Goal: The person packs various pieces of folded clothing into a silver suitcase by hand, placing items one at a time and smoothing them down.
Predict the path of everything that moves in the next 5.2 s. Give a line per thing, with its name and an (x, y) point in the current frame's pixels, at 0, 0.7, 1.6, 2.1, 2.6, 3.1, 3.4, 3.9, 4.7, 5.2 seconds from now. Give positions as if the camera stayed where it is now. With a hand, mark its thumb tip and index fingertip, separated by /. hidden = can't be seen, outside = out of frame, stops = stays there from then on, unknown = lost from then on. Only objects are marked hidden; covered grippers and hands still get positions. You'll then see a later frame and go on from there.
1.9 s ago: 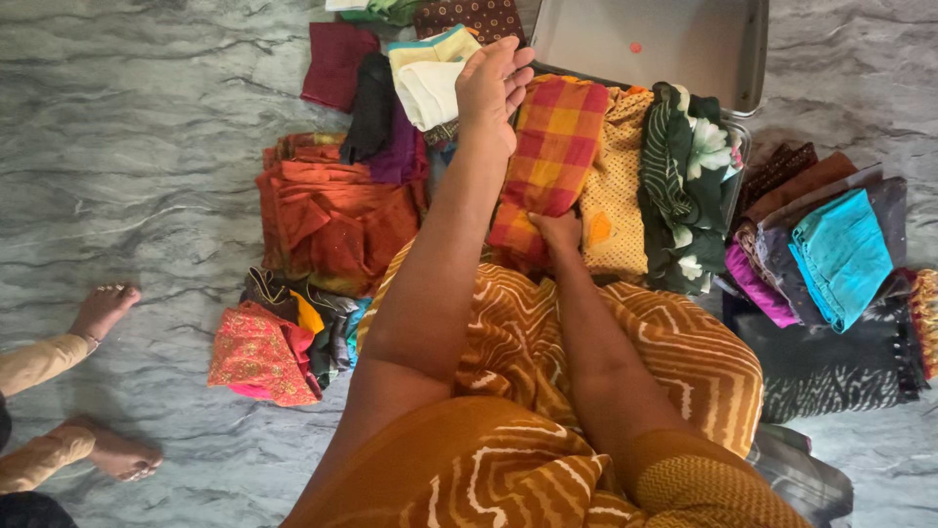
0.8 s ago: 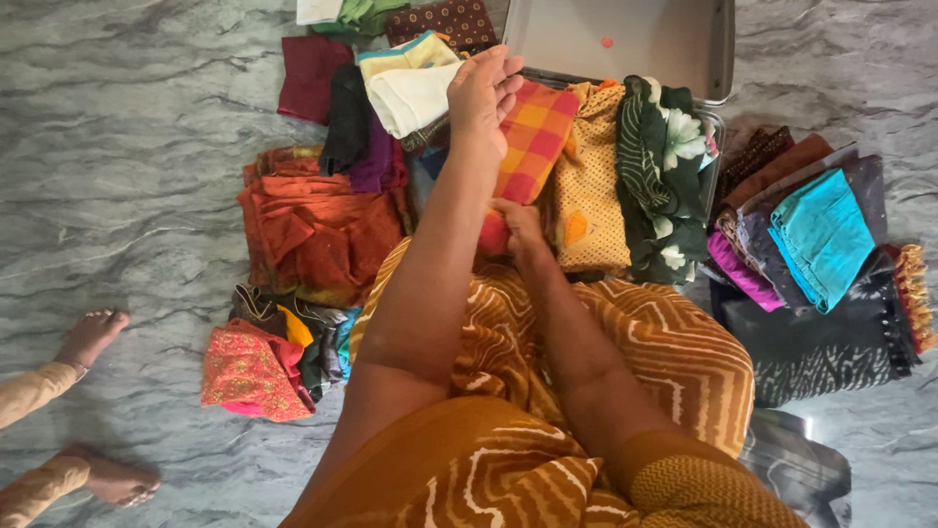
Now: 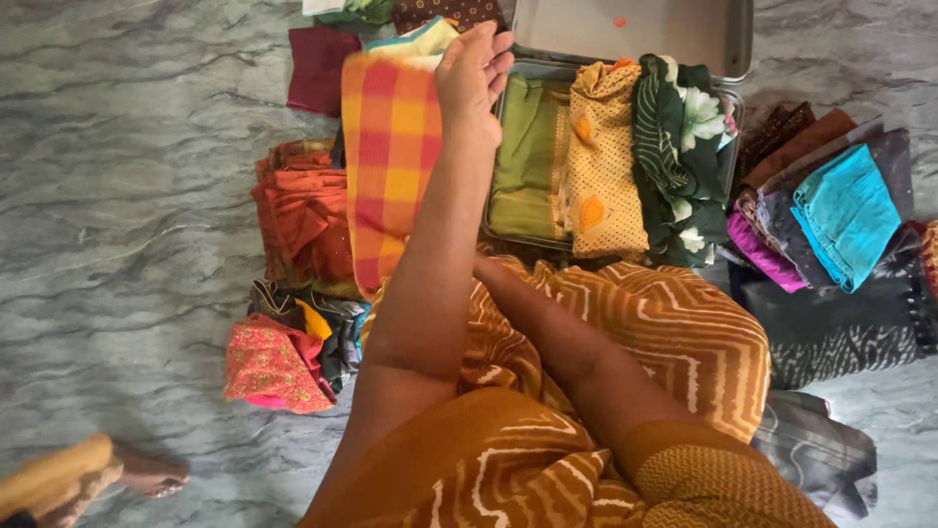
red and orange checked cloth: (393, 164) (371, 204) stops
yellow dotted and floral cloth bundle: (605, 158) (605, 158) (593, 149) (588, 148) (585, 151) (576, 138) (574, 135) (557, 141) (184, 182) (290, 221)
left hand: (486, 33)/(489, 29) (494, 39)/(495, 42) (506, 31)/(510, 30) (505, 32)/(508, 31) (492, 46)/(496, 39) (501, 42)/(503, 39) (503, 45)/(505, 38) (525, 32)/(524, 24) outside outside
right hand: (416, 240)/(415, 226) (548, 221)/(607, 185) (591, 193)/(608, 172) (551, 246)/(578, 179) (564, 232)/(568, 184) (578, 201)/(583, 182) (580, 189)/(583, 173) (588, 145)/(584, 133) (362, 155)/(352, 137) (409, 209)/(407, 193)

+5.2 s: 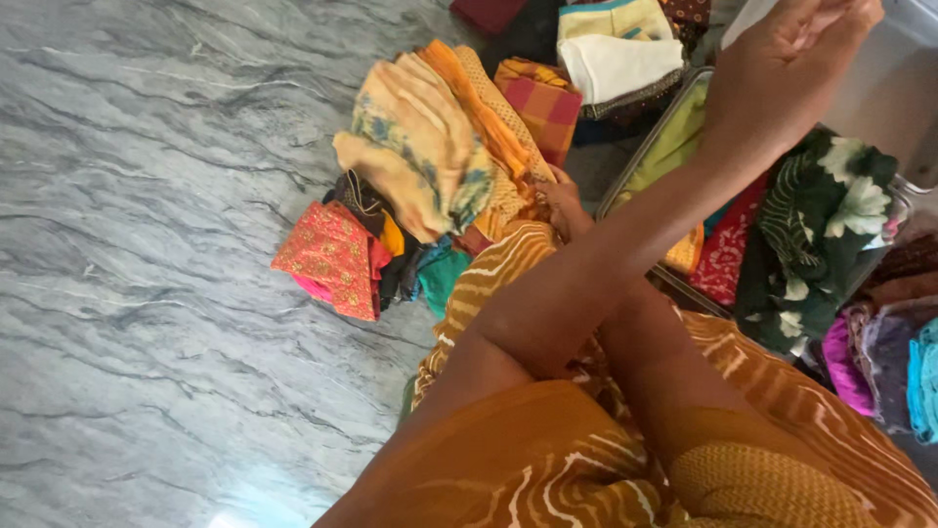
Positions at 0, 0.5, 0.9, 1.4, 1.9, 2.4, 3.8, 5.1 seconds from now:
light green cloth with orange border: (671, 154) (671, 154) (671, 154) (750, 188) (747, 173) (701, 94) (492, 176) (492, 176)
dark green floral cloth: (813, 235) (813, 235) (813, 235) (813, 235) (813, 235) (813, 235) (808, 236) (611, 100)
left hand: (855, 27)/(852, 5) (799, 20)/(774, 68) (820, 49)/(827, 58) (823, 55)/(829, 58) (826, 60)/(835, 67) (852, 52)/(857, 63) (820, 62)/(821, 81) (875, 76)/(869, 65)
right hand: (534, 182)/(536, 165) (610, 192)/(621, 177) (668, 216)/(697, 227) (647, 220)/(651, 220) (658, 196)/(676, 192) (595, 138)/(617, 100) (715, 265)/(791, 240) (605, 124)/(615, 109)

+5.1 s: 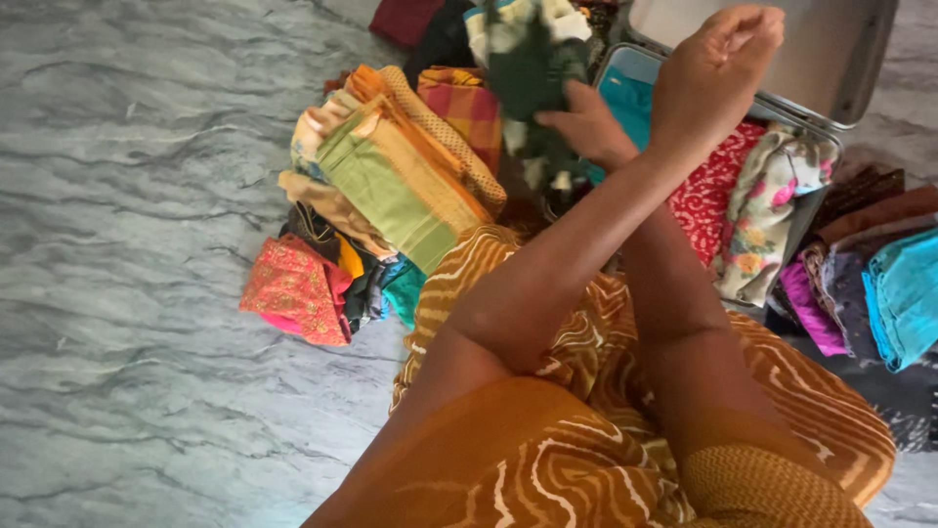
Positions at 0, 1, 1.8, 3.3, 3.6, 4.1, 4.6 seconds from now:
dark green floral cloth: (535, 95) (452, 136) stops
grey cloth with pink flowers: (769, 210) (769, 210) (781, 202) (276, 140) (377, 159) (419, 151) (419, 151)
left hand: (772, 34)/(767, 23) (752, 51)/(751, 51) (724, 92)/(726, 85) (801, 23)/(808, 2) (798, 15)/(797, 2) (788, 37)/(786, 28) (762, 60)/(759, 55)
right hand: (541, 118)/(550, 102) (577, 173)/(586, 153) (712, 233)/(768, 224) (353, 116)/(342, 83) (459, 167)/(457, 155) (523, 172)/(523, 160) (699, 234)/(715, 239)

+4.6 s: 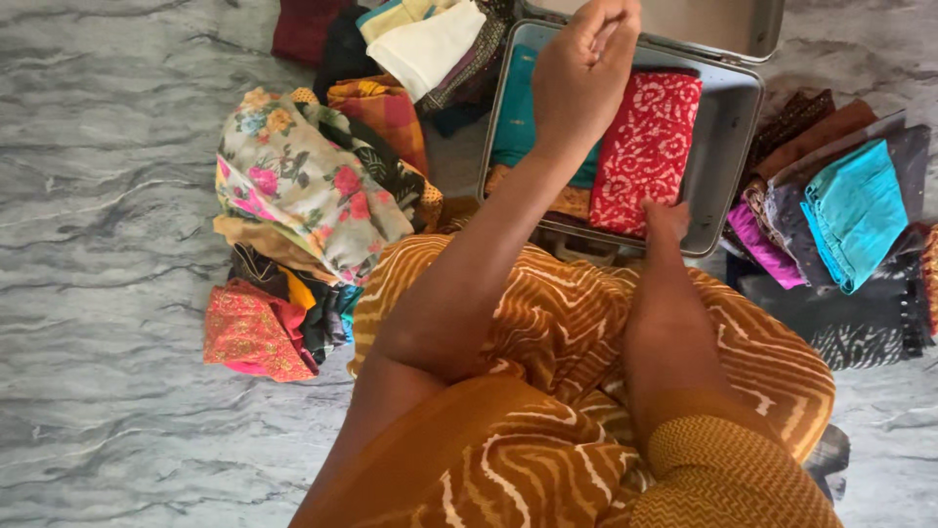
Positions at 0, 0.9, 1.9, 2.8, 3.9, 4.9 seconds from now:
red cloth with white pattern: (646, 151) (538, 88) (306, 181) stops
magenta striped cloth: hidden (632, 165) (632, 165) (660, 142) (792, 149) outside
left hand: (635, 21)/(633, 15) (670, 11)/outside outside (629, 46)/(625, 38) (635, 38)/(633, 35) (450, 234)/(429, 221)
right hand: (644, 190)/(661, 191) (540, 133)/(555, 107) (415, 174)/(417, 158) (632, 183)/(667, 172) (805, 136)/(839, 127) outside

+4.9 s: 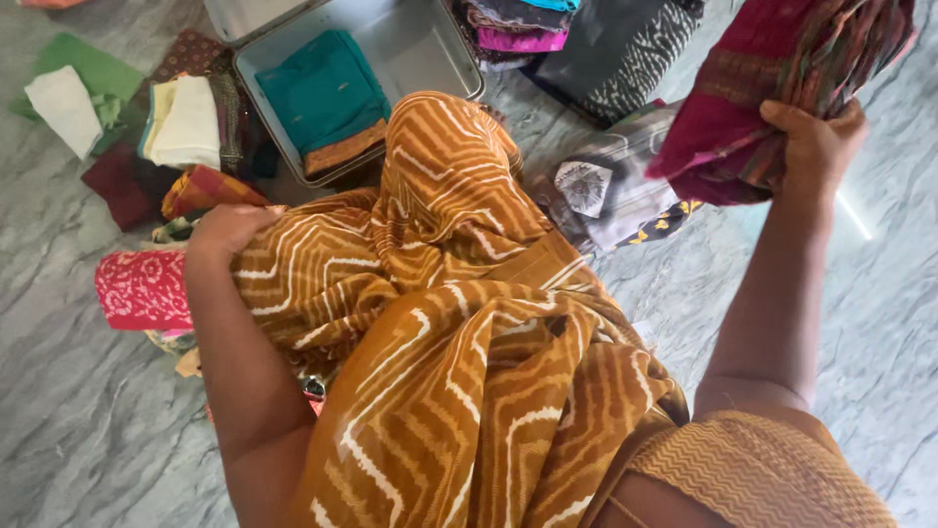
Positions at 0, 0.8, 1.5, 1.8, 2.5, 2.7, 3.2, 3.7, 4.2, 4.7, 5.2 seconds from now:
magenta striped cloth: (777, 88) (653, 152) (687, 136) stops
left hand: (277, 216)/(266, 223) (265, 219)/(256, 231) (275, 203)/(262, 211) (266, 201)/(256, 210) (273, 204)/(263, 214) (281, 209)/(265, 213) (292, 221)/(282, 219) (336, 182)/(331, 169) (353, 141)/(348, 146) (399, 66)/(349, 38) (377, 84)/(334, 58)
right hand: (764, 115)/(795, 90) (629, 176)/(657, 183) (497, 26)/outside (325, 12)/outside (336, 43)/(327, 1) (330, 44)/(320, 4) (324, 34)/outside (349, 133)/(332, 111) (347, 155)/(304, 129) (391, 134)/(346, 97) (396, 114)/(356, 77)

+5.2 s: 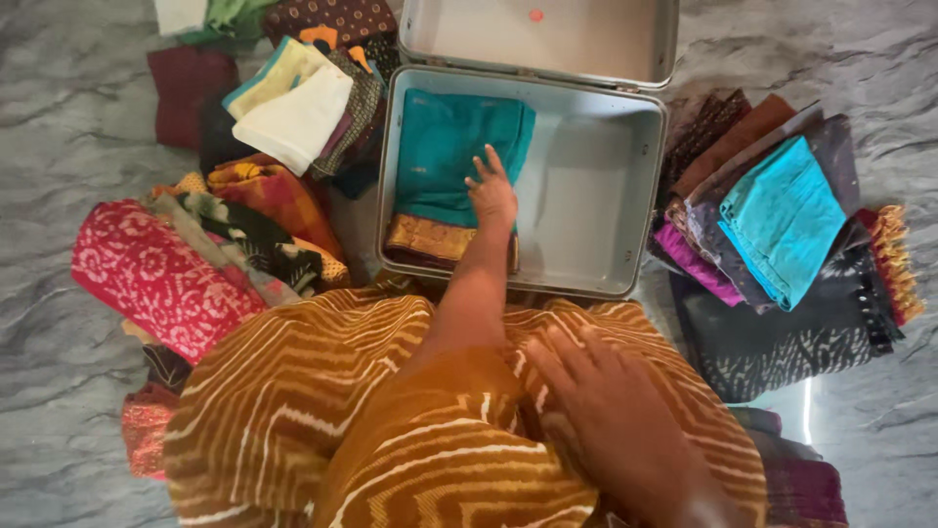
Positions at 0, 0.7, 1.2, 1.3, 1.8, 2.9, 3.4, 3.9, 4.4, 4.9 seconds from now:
teal cloth with gold border: (457, 173) (411, 145) (58, 451) (18, 525) outside (190, 467) stops
left hand: (508, 186)/(486, 143) (392, 126)/(359, 62) outside outside (58, 472)/outside (297, 429)/(296, 416) (291, 445)/(287, 429) (379, 380)/(353, 356) (368, 334)/(356, 318) (352, 345)/(339, 326)
right hand: (550, 418)/(531, 341) (535, 320)/(541, 256) (526, 267)/(527, 208) (519, 260)/(520, 202) (496, 264)/(499, 207) (515, 285)/(514, 222) (510, 292)/(510, 228) (530, 298)/(534, 236) (541, 303)/(544, 245) (550, 311)/(555, 256)

